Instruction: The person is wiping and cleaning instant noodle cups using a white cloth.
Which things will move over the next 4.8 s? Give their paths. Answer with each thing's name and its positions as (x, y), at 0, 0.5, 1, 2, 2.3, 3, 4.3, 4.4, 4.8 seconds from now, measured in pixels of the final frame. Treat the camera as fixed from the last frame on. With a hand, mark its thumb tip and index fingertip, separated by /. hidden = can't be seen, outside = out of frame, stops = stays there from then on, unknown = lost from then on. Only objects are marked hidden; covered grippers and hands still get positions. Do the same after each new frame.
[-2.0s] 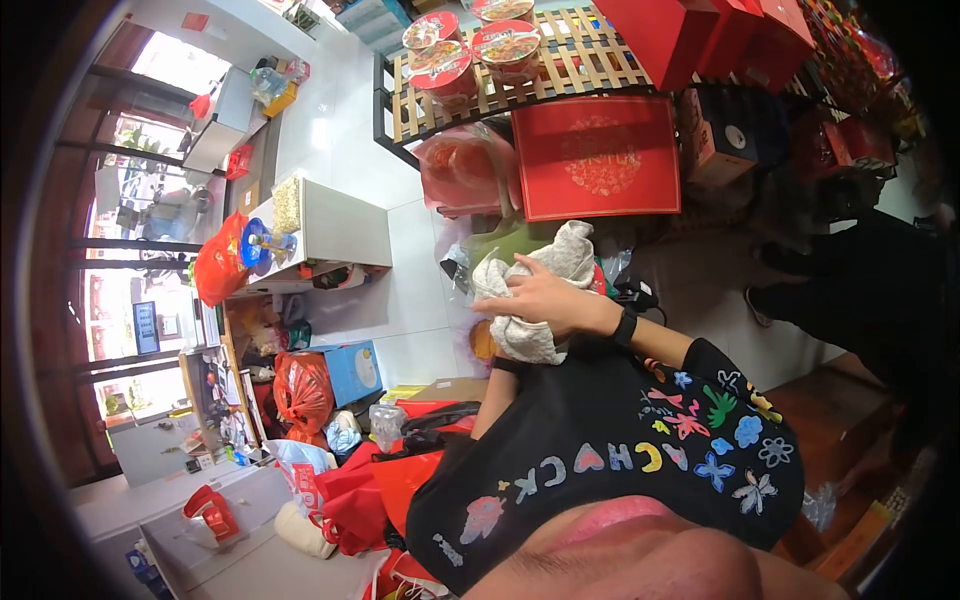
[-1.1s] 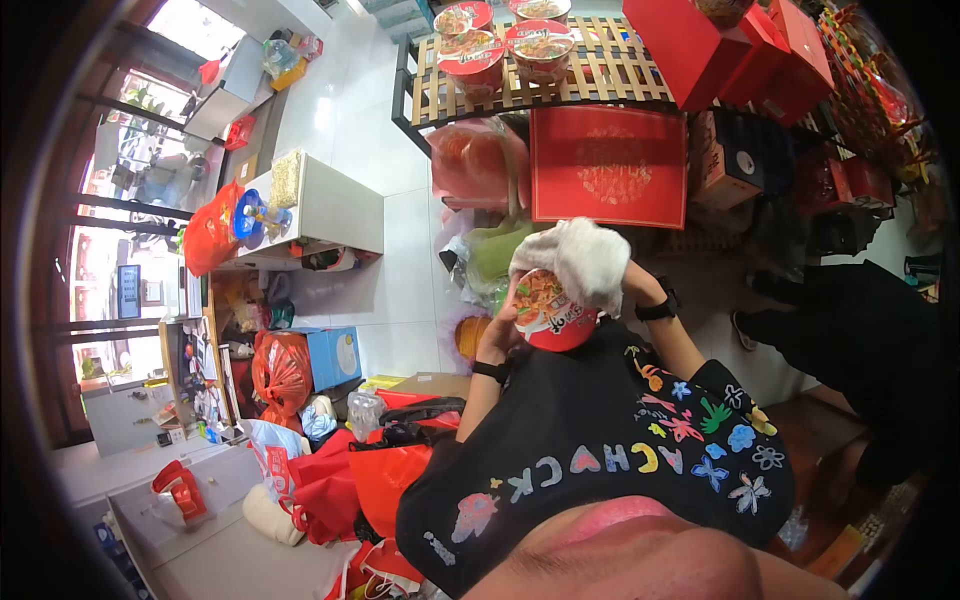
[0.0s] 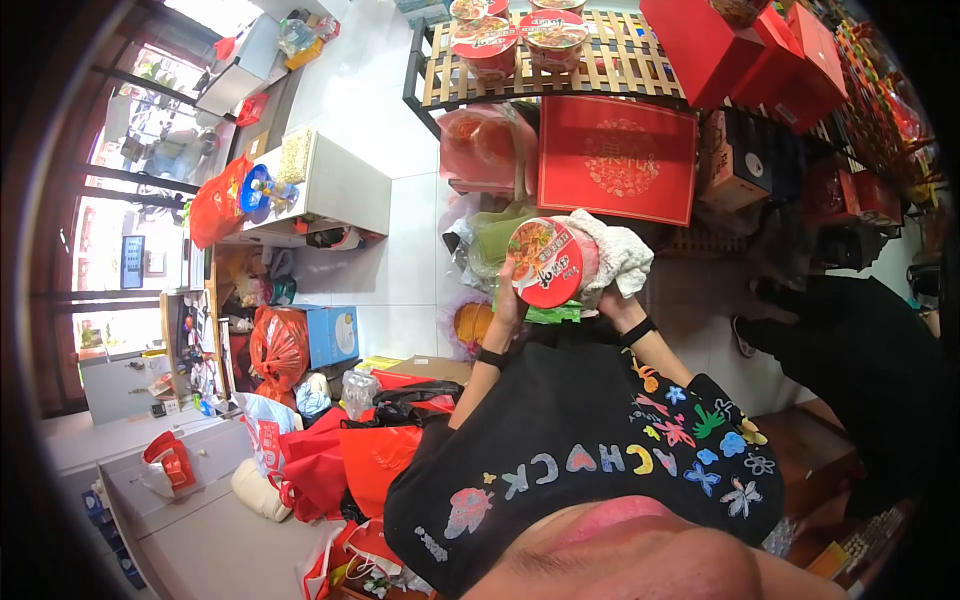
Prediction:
white cloth: (615, 258) (621, 255) (642, 272) (666, 288) (670, 287) (690, 317) (675, 249) (655, 265) (662, 261)
red instant noodle cup: (550, 261) (550, 262) (529, 262) (544, 277) (554, 281) stops
red instant noodle cup: (554, 40) (554, 40) (554, 40) (554, 40) (554, 40) (565, 39) (641, 191) (621, 189) (597, 216)
left hand: (509, 259)/(530, 245) (507, 255)/(536, 245) (506, 254)/(519, 251) (535, 271)/(515, 275) (539, 233)/(533, 230) (571, 61)/(548, 15) (610, 199)/(597, 156) (583, 194)/(585, 165) (557, 228)/(587, 210)
right hand: (610, 250)/(587, 238) (625, 246)/(606, 233) (658, 267)/(644, 255) (680, 303)/(673, 293) (685, 302)/(678, 294) (697, 317)/(692, 309) (661, 246)/(678, 215) (643, 258)/(659, 224) (623, 277)/(645, 238)

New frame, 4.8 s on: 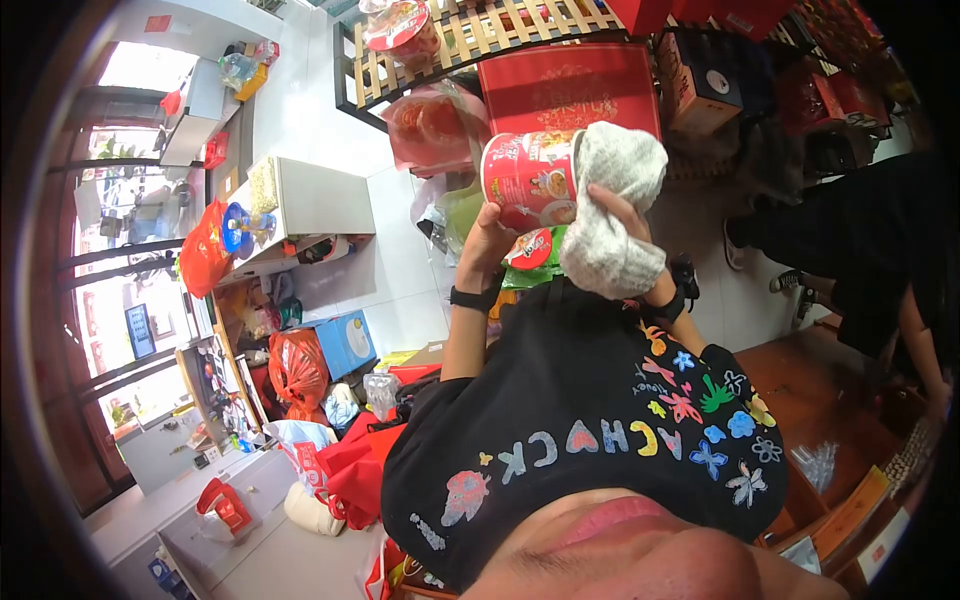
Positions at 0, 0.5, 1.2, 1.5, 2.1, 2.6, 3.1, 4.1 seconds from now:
white cloth: (617, 210) (591, 235) (586, 154) (592, 174) (615, 166) (614, 167) (620, 182) (582, 202)
red instant noodle cup: (531, 180) (514, 191) (526, 217) (528, 216) (543, 191) (539, 185) (541, 194) (511, 198)
left hand: (490, 203)/(529, 173) (471, 204)/(513, 183) (476, 260)/(498, 201) (487, 245)/(487, 184) (493, 219)/(516, 204) (498, 216)/(492, 179) (485, 210)/(521, 194) (485, 209)/(477, 179)
right hand: (580, 236)/(590, 190) (574, 254)/(564, 224) (596, 167)/(569, 168) (593, 188)/(552, 189) (612, 179)/(570, 172) (611, 182)/(581, 170) (609, 193)/(571, 184) (575, 222)/(571, 193)

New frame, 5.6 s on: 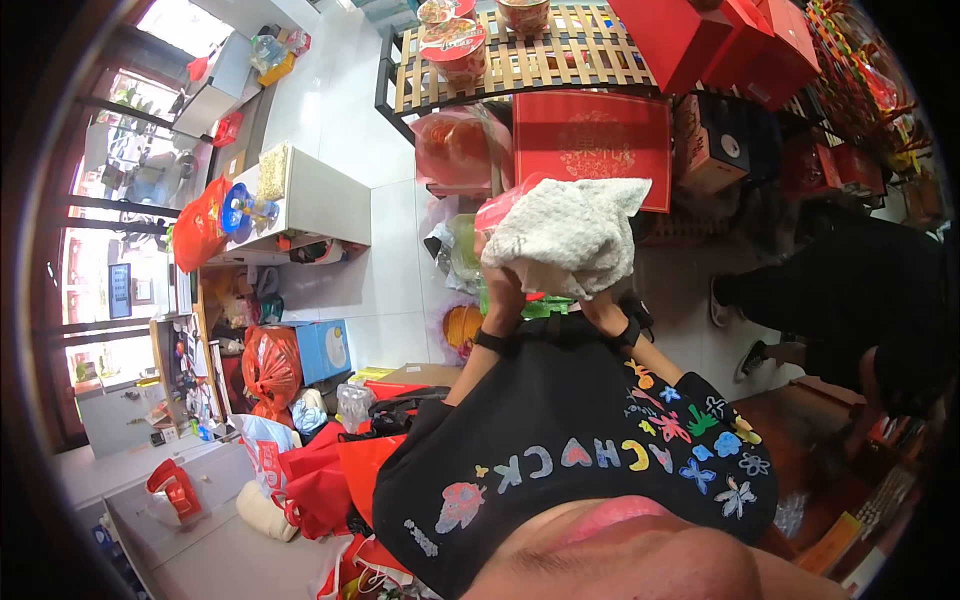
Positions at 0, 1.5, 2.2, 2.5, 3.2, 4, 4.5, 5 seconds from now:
white cloth: (567, 234) (573, 230) (590, 218) (597, 221) (600, 224) (584, 218) (586, 232) (574, 233)
red instant noodle cup: (501, 217) (525, 268) (543, 245) (549, 242) (555, 231) (542, 265) (536, 273) (550, 270)
left hand: (478, 237)/(507, 218) (504, 251)/(530, 242) (510, 236)/(520, 221) (507, 229)/(533, 230) (574, 263)/(531, 210) (495, 261)/(531, 253) (498, 252)/(528, 249) (582, 285)/(547, 228)
right hand: (574, 280)/(577, 256) (564, 251)/(560, 234) (591, 226)/(570, 223) (602, 230)/(579, 229) (612, 223)/(587, 218) (581, 236)/(563, 231) (573, 255)/(580, 227) (578, 269)/(570, 256)

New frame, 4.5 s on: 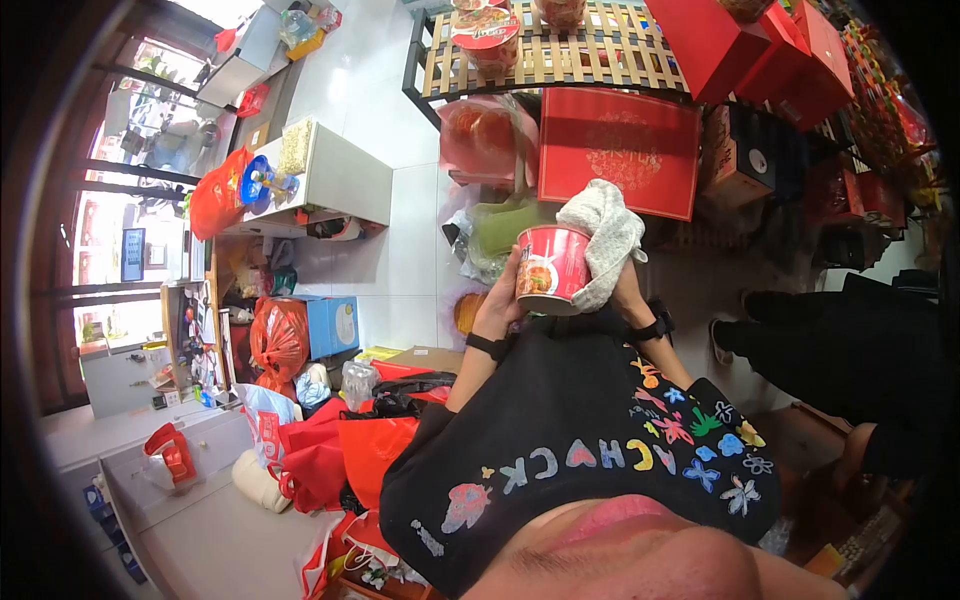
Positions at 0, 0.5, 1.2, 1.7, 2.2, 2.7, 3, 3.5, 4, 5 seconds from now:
white cloth: (606, 234) (593, 233) (672, 253) (670, 273) (675, 272) (670, 271) (672, 276) stops
red instant noodle cup: (552, 270) (567, 268) (565, 247) (607, 235) (604, 240) (600, 241) (599, 244) (607, 244) (609, 238) (620, 241)
left hand: (516, 246)/(546, 246) (596, 287)/(567, 226) (568, 239)/(543, 222) (610, 261)/(598, 229) (600, 262)/(603, 238) (597, 257)/(593, 227) (599, 257)/(602, 224) (607, 267)/(610, 228) (612, 266)/(605, 222) (614, 261)/(616, 223)
right hand: (591, 256)/(600, 228) (595, 271)/(588, 257) (686, 257)/(676, 245) (684, 276)/(675, 265) (688, 277)/(681, 268) (683, 274)/(675, 264) (686, 278)/(678, 269) stops

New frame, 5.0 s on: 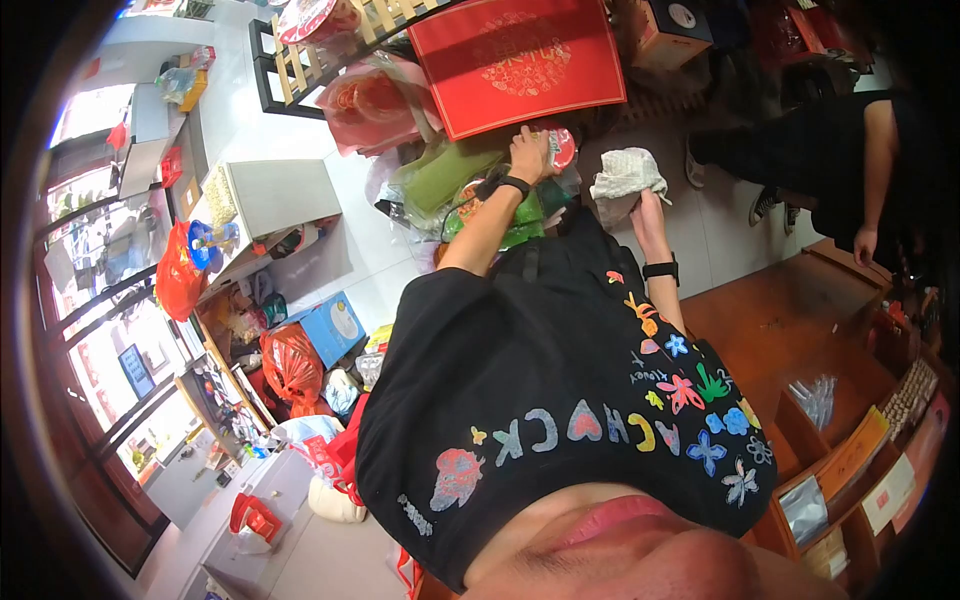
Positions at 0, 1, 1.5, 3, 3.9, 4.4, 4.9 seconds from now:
white cloth: (627, 180) (567, 147) (570, 147) (621, 174) (544, 157) (570, 158) (554, 128)
red instant noodle cup: (555, 151) (522, 157) (523, 160) (518, 174) (518, 174) hidden hidden
red instant noodle cup: (318, 21) (318, 21) hidden (320, 28) (434, 153) (480, 176) (523, 202)
left hand: (557, 173)/(544, 133) (533, 169)/(525, 139) (528, 173)/(518, 142) (336, 11)/(289, 5) (391, 196)/(388, 157) (399, 208)/(436, 162) (441, 193)/(484, 167)
right hand: (644, 180)/(632, 170) (549, 169)/(561, 171) (555, 167)/(567, 170) (618, 184)/(617, 179) (537, 228)/(524, 201) (549, 179)/(544, 142) (710, 205)/(649, 192)

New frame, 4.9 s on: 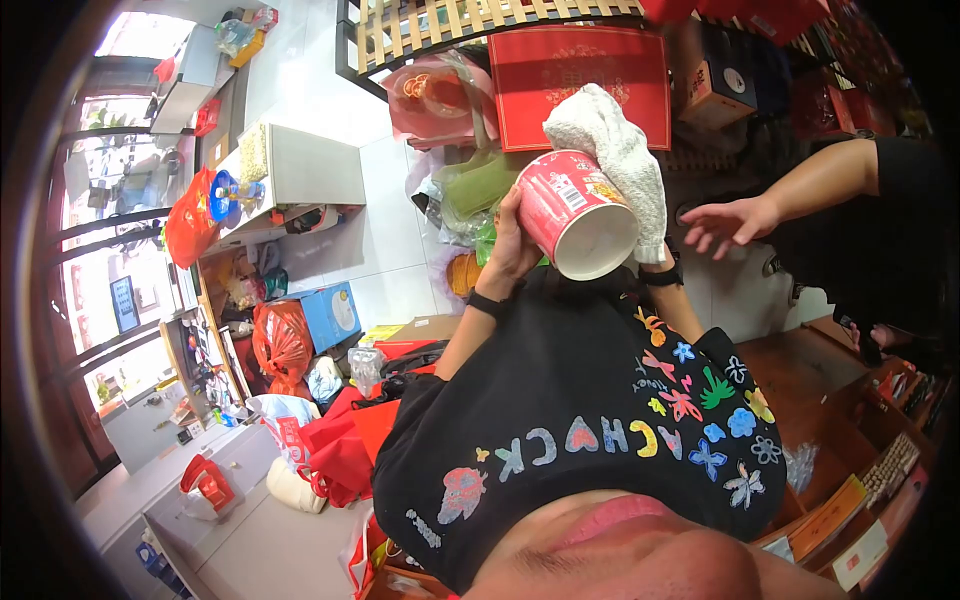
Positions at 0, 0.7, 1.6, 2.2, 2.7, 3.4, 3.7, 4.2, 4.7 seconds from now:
white cloth: (618, 153) (616, 147) (600, 147) (605, 159) (589, 148) (581, 135) (590, 138) (601, 151) (555, 241)
red instant noodle cup: (574, 214) (557, 199) (547, 202) (548, 201) (541, 196) (534, 193) (548, 186) (550, 169) (546, 103)
left hand: (511, 183)/(549, 173) (498, 170)/(543, 162) (488, 183)/(533, 169) (494, 183)/(539, 171) (484, 178)/(528, 167) (470, 175)/(514, 159) (480, 166)/(527, 154) (475, 157)/(529, 141) (448, 82)/(509, 56)
right hand: (741, 244)/(688, 226) (718, 233)/(670, 246) (721, 284)/(680, 285) (724, 299)/(693, 291) (692, 271)/(685, 248) (718, 242)/(649, 240) (713, 238)/(651, 230) (702, 239)/(645, 227) (730, 248)/(691, 237)

